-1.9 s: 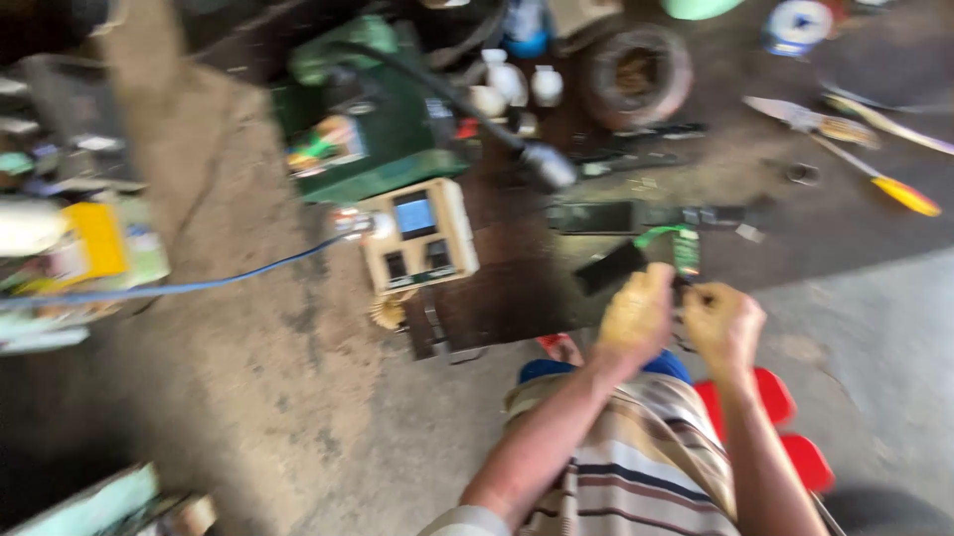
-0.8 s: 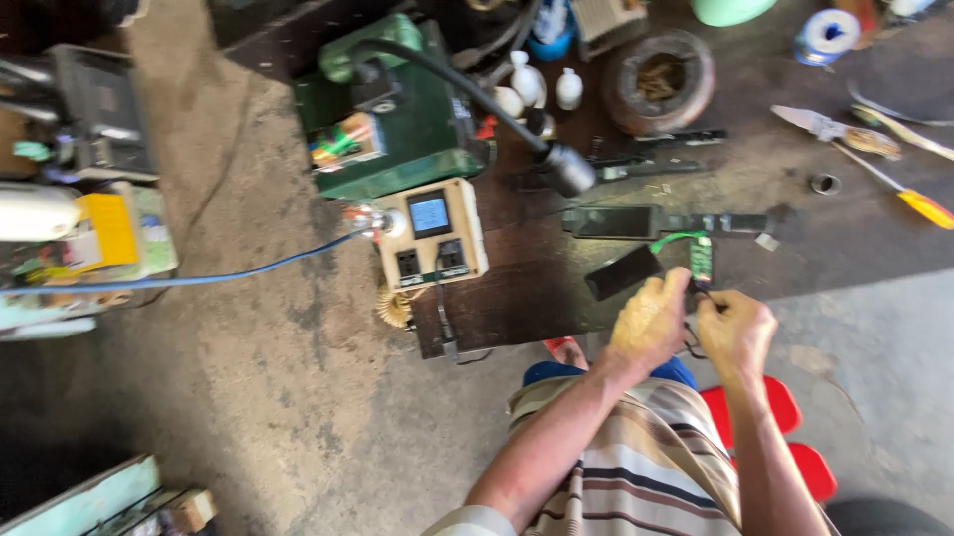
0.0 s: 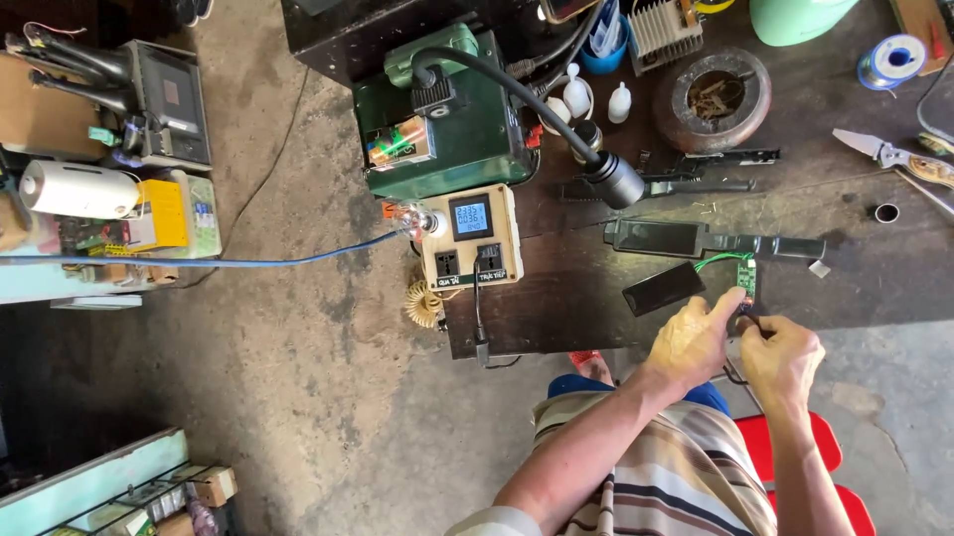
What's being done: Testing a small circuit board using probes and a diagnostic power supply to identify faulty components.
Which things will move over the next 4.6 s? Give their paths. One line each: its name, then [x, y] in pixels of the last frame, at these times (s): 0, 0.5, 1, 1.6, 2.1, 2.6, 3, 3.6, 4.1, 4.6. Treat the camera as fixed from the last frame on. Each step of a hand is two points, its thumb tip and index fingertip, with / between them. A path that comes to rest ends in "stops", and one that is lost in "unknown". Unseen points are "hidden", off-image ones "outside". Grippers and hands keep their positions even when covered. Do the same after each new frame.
left hand: [711, 341]/[744, 297] [713, 336]/[748, 299] [721, 330]/[757, 297] [725, 332]/[757, 296] [730, 328]/[750, 294] [711, 364]/[715, 343] [705, 360]/[720, 346] [717, 352]/[723, 353] [707, 373]/[721, 354] [712, 366]/[712, 357]

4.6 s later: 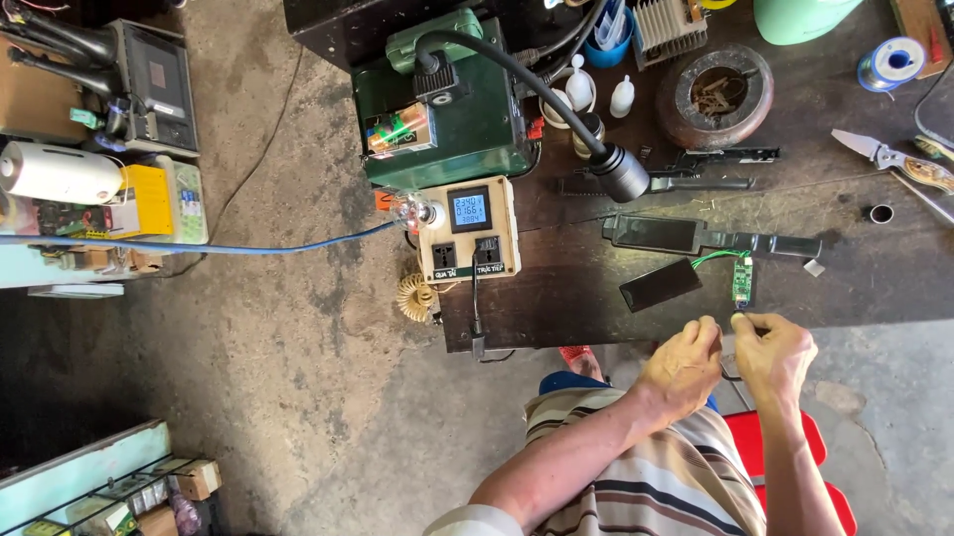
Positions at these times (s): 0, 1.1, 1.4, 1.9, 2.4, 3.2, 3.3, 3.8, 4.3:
left hand: [706, 364]/[706, 355] [718, 348]/[724, 313] [719, 340]/[740, 300] [717, 339]/[743, 299] [719, 331]/[743, 299] [724, 328]/[754, 297] stops

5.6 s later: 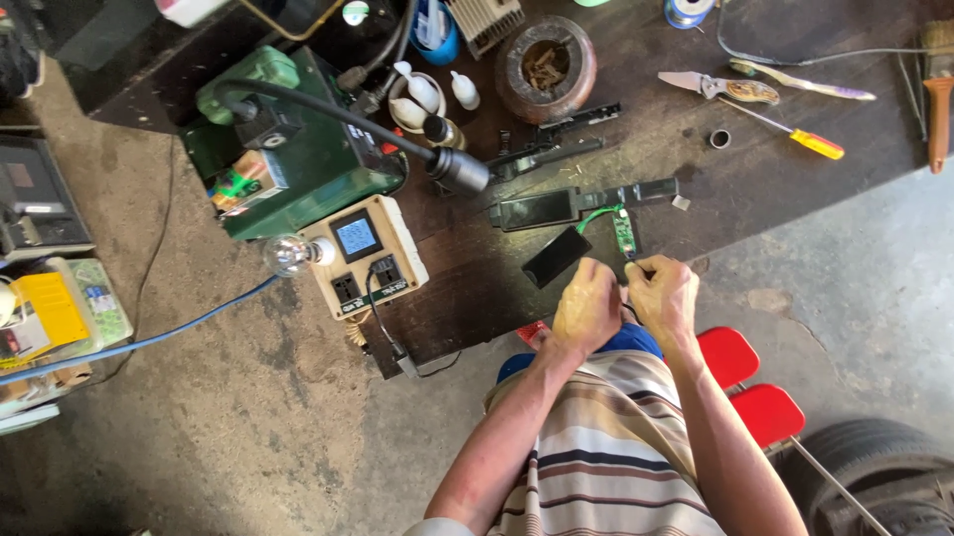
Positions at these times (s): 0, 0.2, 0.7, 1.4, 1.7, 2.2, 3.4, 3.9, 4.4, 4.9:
left hand: [623, 291]/[610, 285] [617, 313]/[610, 296] [613, 315]/[613, 308] [609, 317]/[611, 310] [611, 314]/[611, 306] [618, 312]/[612, 314] [607, 275]/[629, 246] [608, 275]/[630, 244] [610, 278]/[615, 255] [608, 319]/[613, 309]

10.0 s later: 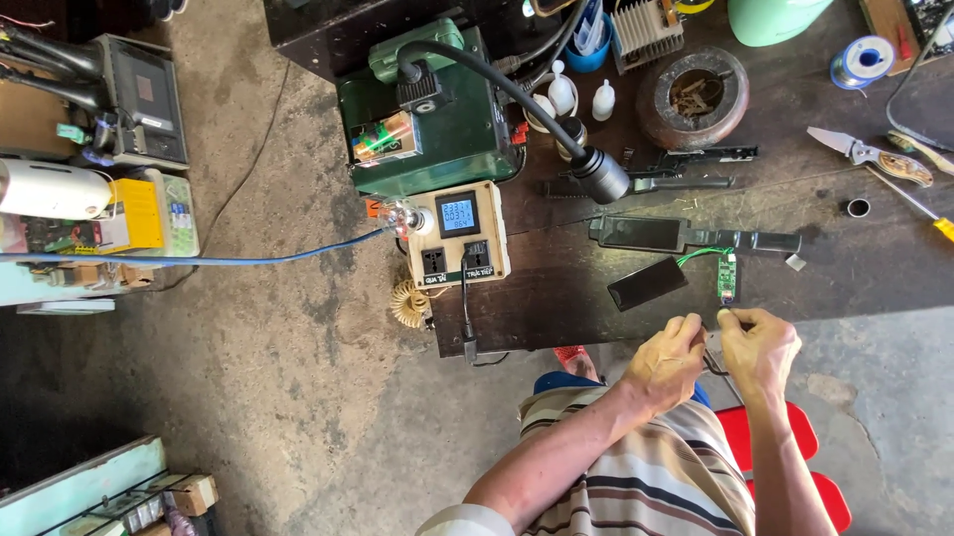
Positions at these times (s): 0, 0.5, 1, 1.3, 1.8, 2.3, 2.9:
left hand: [687, 354]/[694, 344] [699, 351]/[713, 318] [706, 330]/[733, 292] [710, 333]/[735, 289] [712, 335]/[733, 289] [714, 337]/[735, 289] [698, 330]/[715, 304]

